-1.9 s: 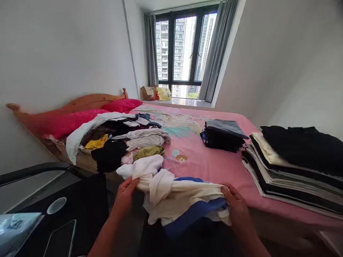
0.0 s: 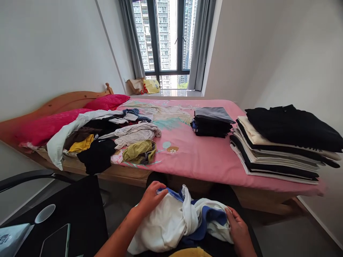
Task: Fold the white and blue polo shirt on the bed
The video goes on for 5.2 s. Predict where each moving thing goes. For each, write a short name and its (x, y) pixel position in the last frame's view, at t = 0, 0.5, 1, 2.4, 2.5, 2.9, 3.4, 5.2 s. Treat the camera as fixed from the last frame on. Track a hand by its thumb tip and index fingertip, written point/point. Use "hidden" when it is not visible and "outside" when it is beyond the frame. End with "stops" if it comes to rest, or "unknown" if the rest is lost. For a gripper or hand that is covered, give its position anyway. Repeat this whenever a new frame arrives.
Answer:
white and blue polo shirt: (180, 220) (176, 211) (175, 216) (194, 179) (195, 172) (195, 170) (199, 172) (176, 176)
olive green garment: (140, 151) (146, 144) (118, 132) stops
light grey garment: (135, 133) (135, 133) (145, 131) (154, 132) stops
left hand: (166, 190)/(167, 185) (144, 144)/(140, 142) (151, 136)/(149, 131) (171, 152)/(168, 148) (178, 179)/(176, 176) (200, 209)/(198, 208) (202, 204)/(198, 194) (147, 142)/(143, 138)
right hand: (224, 208)/(220, 206) (223, 206)/(219, 209) (221, 205)/(219, 205) (245, 141)/(245, 139) (242, 169)/(240, 167) (218, 190)/(219, 185) (205, 191)/(201, 198) (220, 188)/(217, 181)

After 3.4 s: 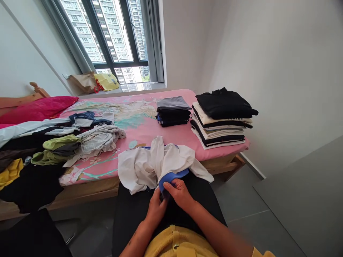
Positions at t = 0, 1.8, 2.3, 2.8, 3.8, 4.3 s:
white and blue polo shirt: (161, 166) (133, 178) (142, 148) (149, 168) (154, 157) (154, 156)
left hand: (168, 193)/(166, 185) (59, 160)/(67, 154) unknown
right hand: (166, 182)/(165, 188) (180, 174)/(179, 167) unknown

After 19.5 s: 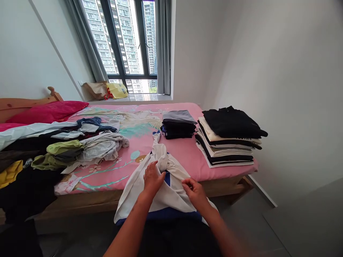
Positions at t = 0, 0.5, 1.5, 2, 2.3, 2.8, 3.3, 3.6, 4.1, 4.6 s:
white and blue polo shirt: (165, 193) (162, 194) (181, 196) (195, 204) (172, 189) (170, 192) (172, 187) stops
left hand: (161, 173)/(157, 164) (136, 213)/(134, 206) (166, 180)/(169, 179) unknown
right hand: (184, 184)/(183, 184) (182, 175)/(180, 179) (235, 192)/(229, 188) (276, 159)/(268, 152) (199, 141)/(199, 137) (174, 159)/(173, 159) (175, 163)/(175, 163) (175, 162)/(171, 158) (175, 152)/(175, 149) (172, 165)/(174, 163)

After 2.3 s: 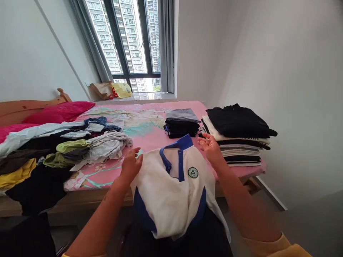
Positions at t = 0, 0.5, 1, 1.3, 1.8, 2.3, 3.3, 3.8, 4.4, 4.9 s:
white and blue polo shirt: (173, 189) (172, 191) (174, 186) (173, 189) (173, 188) (174, 188) (174, 189) (174, 188) (170, 178) (173, 183)
left hand: (142, 154)/(142, 150) (163, 161)/(168, 158) (166, 151)/(164, 146) (168, 169)/(171, 170) (171, 168)/(171, 165) (171, 162)/(172, 163) (172, 163)/(173, 163) (172, 163)/(171, 164) (169, 165)/(167, 165) (169, 167)/(170, 164)
right hand: (202, 140)/(202, 136) (176, 158)/(175, 158) (178, 162)/(177, 162) (177, 161)/(173, 157) (178, 151)/(177, 148) (175, 164)/(176, 162) (175, 161)/(174, 163) (174, 163)/(174, 165) (169, 167)/(173, 168) (171, 165)/(175, 167)

